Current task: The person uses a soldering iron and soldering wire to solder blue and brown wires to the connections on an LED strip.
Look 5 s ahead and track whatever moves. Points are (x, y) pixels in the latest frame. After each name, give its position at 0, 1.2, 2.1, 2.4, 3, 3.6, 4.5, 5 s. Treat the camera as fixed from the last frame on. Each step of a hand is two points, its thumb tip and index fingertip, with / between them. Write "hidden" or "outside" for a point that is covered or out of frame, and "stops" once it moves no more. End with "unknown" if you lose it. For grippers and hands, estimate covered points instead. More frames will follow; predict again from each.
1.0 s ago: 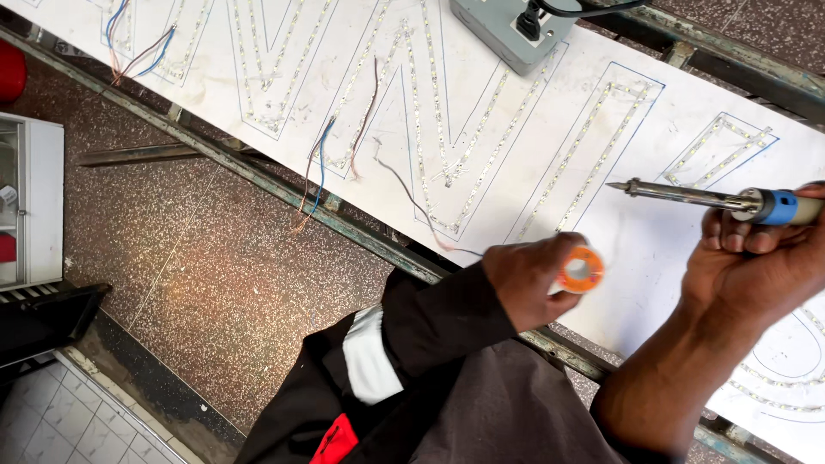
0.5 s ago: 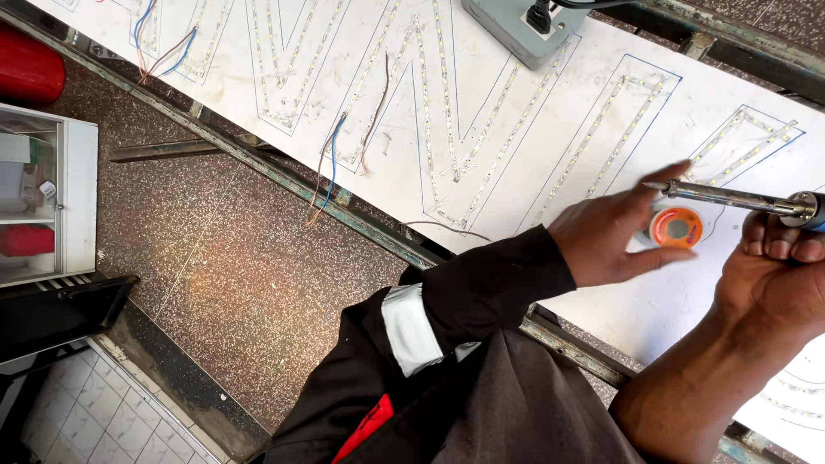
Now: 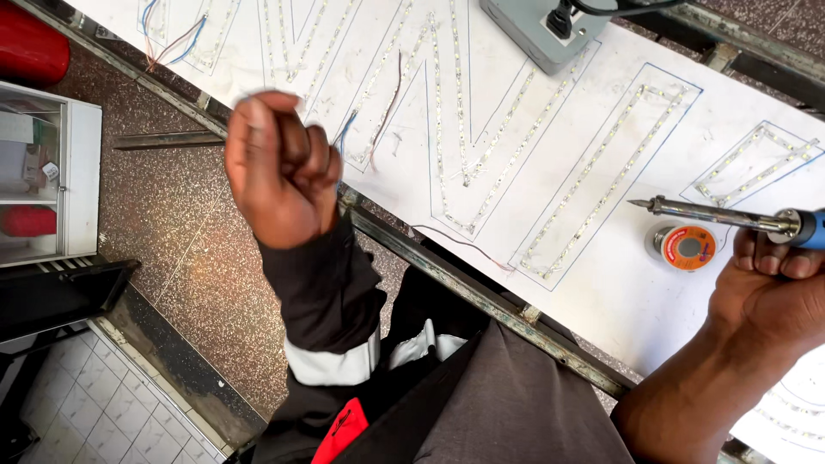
blue-handled soldering iron: (793, 227) (789, 222) (691, 136) (696, 138) (705, 120) (706, 122) (686, 131) (681, 133)
blue and brown wire pair: (463, 242) (421, 265) (529, 255) (542, 247) (561, 253) (554, 245) (559, 243) (573, 240)
left hand: (253, 125)/(284, 121) (420, 235)/(426, 230) (540, 252)/(546, 250) (548, 252)/(549, 251) (561, 256)/(565, 239) (548, 244)/(548, 237) (550, 251)/(546, 250) (567, 244)/(557, 255)
right hand: (808, 247)/(802, 277) outside (731, 77)/(704, 110) (737, 81)/(710, 111) (750, 63)/(717, 94) (758, 63)/(721, 95) (725, 73)/(701, 106) (718, 76)/(695, 111)

